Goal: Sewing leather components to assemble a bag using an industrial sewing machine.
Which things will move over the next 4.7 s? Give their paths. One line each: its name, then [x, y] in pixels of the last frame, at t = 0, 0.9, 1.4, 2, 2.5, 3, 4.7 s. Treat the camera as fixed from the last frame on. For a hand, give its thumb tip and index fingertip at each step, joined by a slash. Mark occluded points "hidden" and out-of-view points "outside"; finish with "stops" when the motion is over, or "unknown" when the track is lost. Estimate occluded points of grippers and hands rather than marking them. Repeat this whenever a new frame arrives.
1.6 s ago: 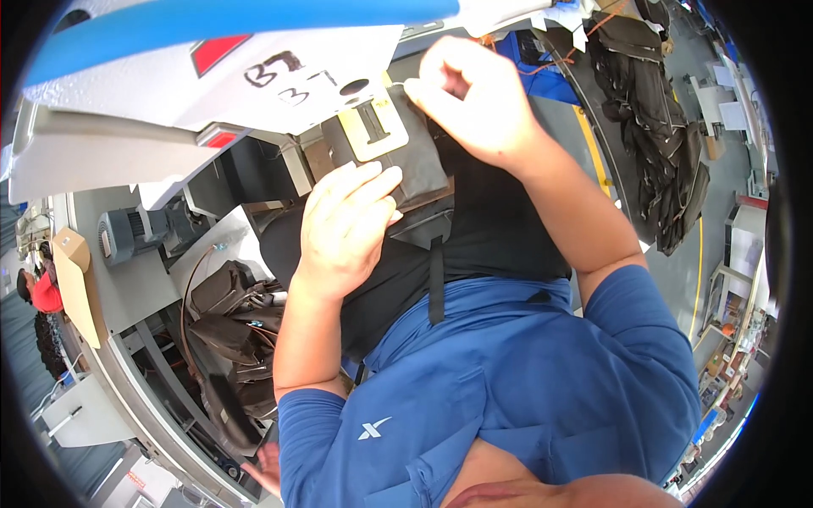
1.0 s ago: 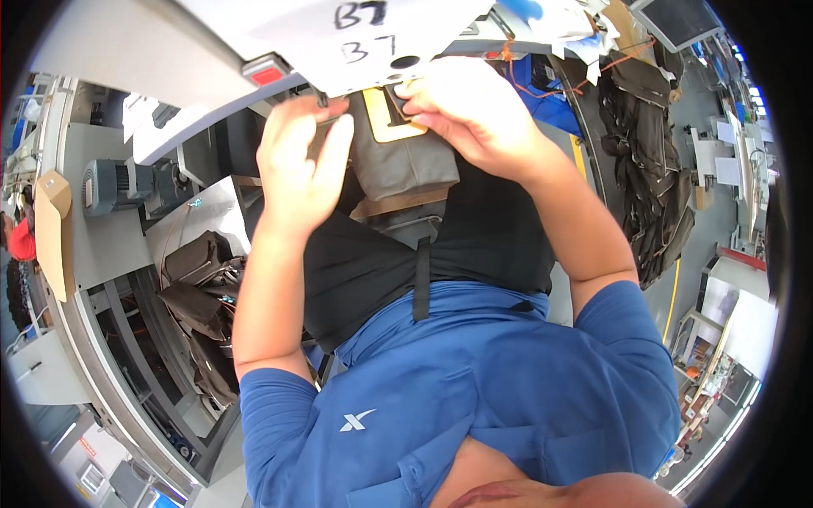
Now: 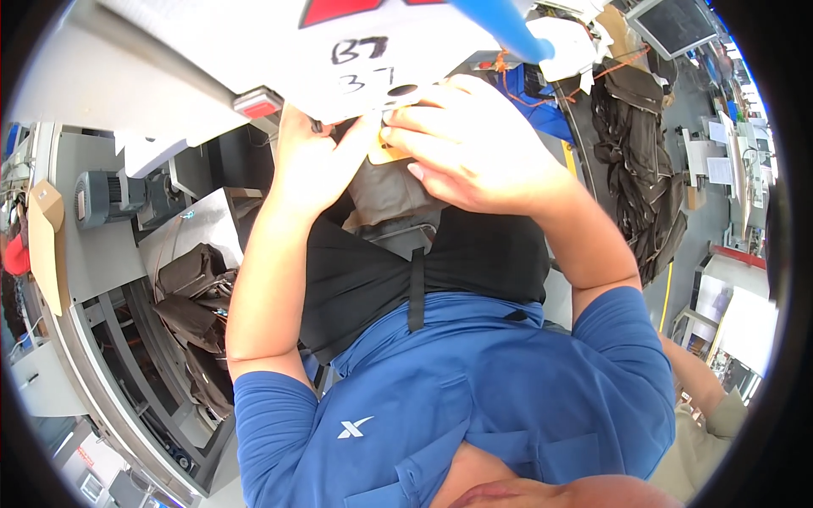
dark brown leather pouch with strap: [387, 180] [378, 178] [372, 186] [379, 193] [377, 192] stops
left hand: [377, 121]/[366, 88] [300, 161]/[302, 133] [352, 136]/[347, 103] [352, 151]/[354, 115] [352, 167]/[354, 123] [347, 164]/[355, 128] [351, 168]/[359, 129]
right hand: [429, 162]/[401, 143] [416, 168]/[403, 149] [414, 177]/[403, 157] [408, 175]/[393, 142] [413, 176]/[395, 151] [411, 178]/[398, 153] [410, 186]/[393, 150]

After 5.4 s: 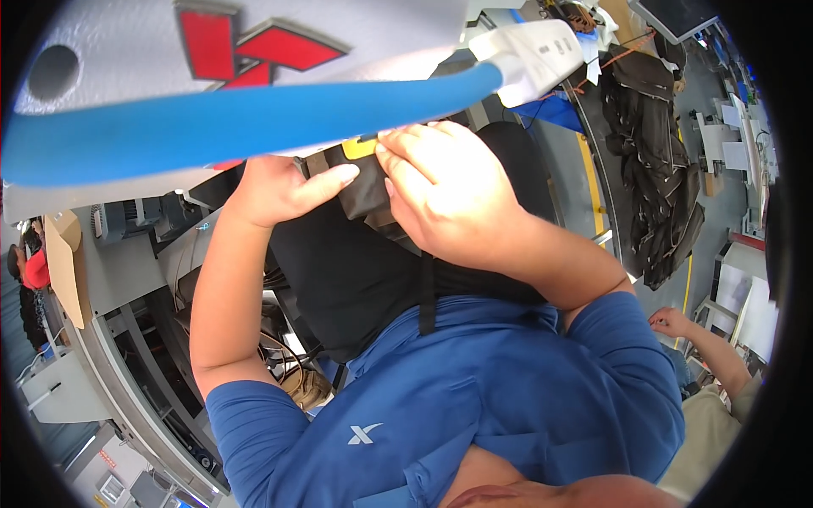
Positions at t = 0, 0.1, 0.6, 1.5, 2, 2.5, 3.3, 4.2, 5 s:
dark brown leather pouch with strap: [365, 184] [362, 181] [363, 177] [360, 204] [364, 204] [364, 196] [367, 170] [389, 192] [419, 236]
left hand: [343, 182]/[342, 119] [341, 179]/[340, 117] [343, 176]/[343, 115] [345, 200]/[343, 145] [343, 201]/[336, 146] [340, 197]/[338, 145] [346, 162]/[344, 119] [373, 211]/[348, 156] [432, 304]/[407, 286]
right hand: [397, 184]/[388, 150] [392, 181]/[384, 146] [392, 186]/[392, 158] [379, 208]/[381, 168] [384, 212]/[384, 173] [385, 206]/[387, 168] [394, 178]/[400, 135] [412, 196]/[423, 162] [454, 110]/[467, 122]

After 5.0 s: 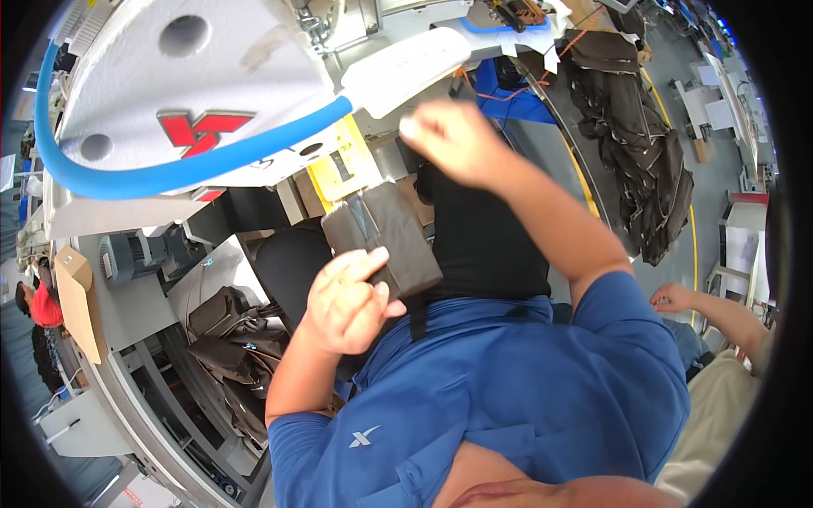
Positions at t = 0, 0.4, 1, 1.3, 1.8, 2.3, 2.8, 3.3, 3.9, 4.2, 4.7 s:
dark brown leather pouch with strap: [384, 241] [402, 287] [405, 302] [409, 305] [445, 296] [694, 166] [714, 226] [726, 223] [706, 264] stops
small thread snips: hidden hidden [357, 192] [378, 167] [449, 34] stops
left hand: [409, 304]/[382, 289] [431, 350]/[402, 339] [434, 361]/[404, 349] [429, 363]/[404, 358] [447, 372]/[426, 354] [380, 247]/[370, 240] [360, 251]/[349, 251] [378, 247]/[368, 246] [412, 238]/[400, 234] [366, 235]/[353, 232] [302, 253]/[294, 255]
right hand: [410, 125]/[426, 134] [452, 50]/[445, 42] [386, 215]/[372, 208] [405, 174]/[388, 153] [441, 64]/[447, 79] [734, 270]/[753, 210] [753, 293]/[764, 247] [744, 268]/[749, 262] [641, 199]/[612, 149] [492, 304]/[500, 309] [455, 236]/[456, 223]

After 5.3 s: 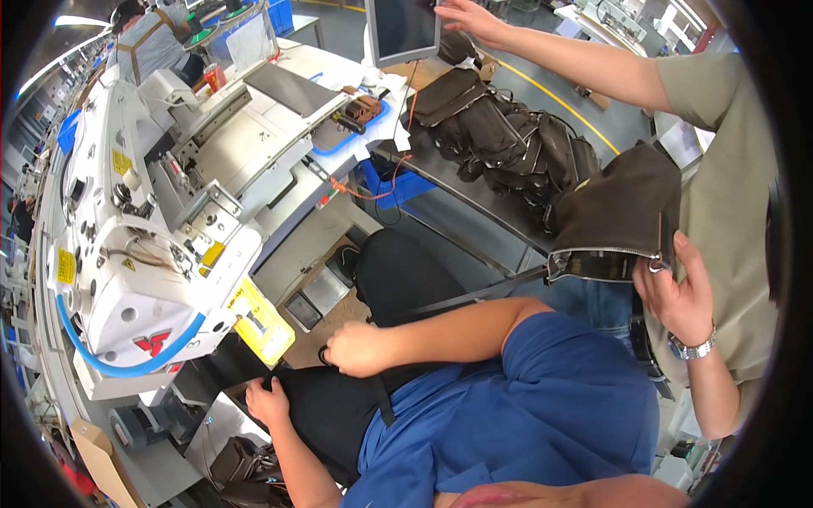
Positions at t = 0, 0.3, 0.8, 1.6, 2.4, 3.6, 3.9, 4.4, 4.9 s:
left hand: [274, 381]/[262, 382] [257, 382]/[251, 389] [257, 383]/[253, 388] [259, 381]/[253, 388] [252, 383]/[250, 396] [257, 380]/[250, 391] stops
right hand: [346, 367]/[345, 359] [372, 356]/[372, 353] [368, 356]/[367, 354] [370, 360]/[373, 352] [372, 359]/[371, 356] [372, 362]/[370, 354] [377, 361]/[374, 354] [372, 358]/[369, 356] [373, 360]/[364, 356]

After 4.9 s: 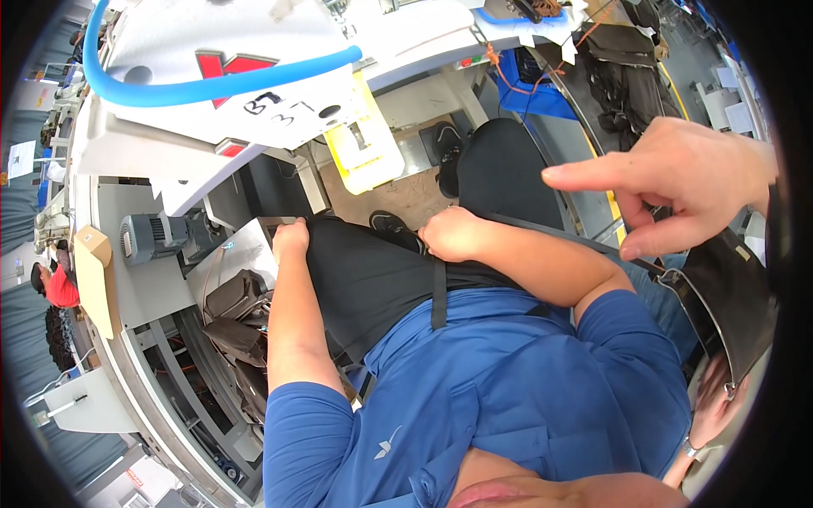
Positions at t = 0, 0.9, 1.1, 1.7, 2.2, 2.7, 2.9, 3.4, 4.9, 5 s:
right hand: [437, 250]/[429, 241] [435, 254]/[431, 244] [434, 254]/[431, 244] [433, 256]/[433, 244] [458, 219]/[457, 214] [466, 225]/[465, 219] [486, 193]/[488, 188] [523, 162]/[523, 153] [620, 62]/[622, 70] [611, 54]/[616, 62]

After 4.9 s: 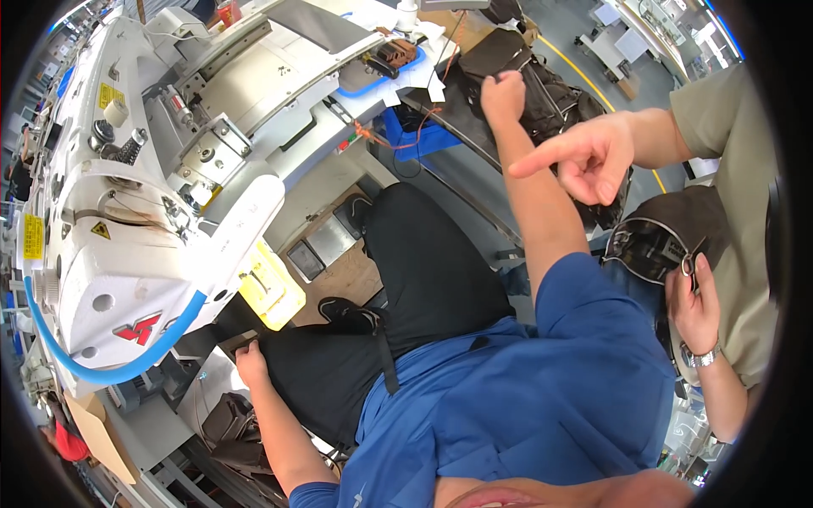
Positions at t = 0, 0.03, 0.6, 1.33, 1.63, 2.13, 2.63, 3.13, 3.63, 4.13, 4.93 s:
short dark leather strip: hidden hidden hidden [323, 308] [307, 303] [272, 271] [259, 266] stops
left hand: [253, 341]/[247, 349] [253, 341]/[247, 350] [256, 345]/[247, 353] [330, 335]/[340, 325] [321, 324]/[332, 316] [319, 320]/[314, 308] [294, 306]/[271, 284] [296, 302]/[273, 278] [296, 304]/[273, 278] [299, 301]/[280, 287] [300, 301]/[273, 282]
right hand: [484, 71]/[489, 78] [473, 69]/[480, 74] [427, 46]/[432, 44] [329, 287]/[318, 283] [303, 299]/[296, 290] [248, 240]/[245, 244] [239, 240]/[245, 230] [237, 232]/[238, 222] [239, 237]/[240, 227] [254, 254]/[257, 237] [246, 252]/[254, 234]

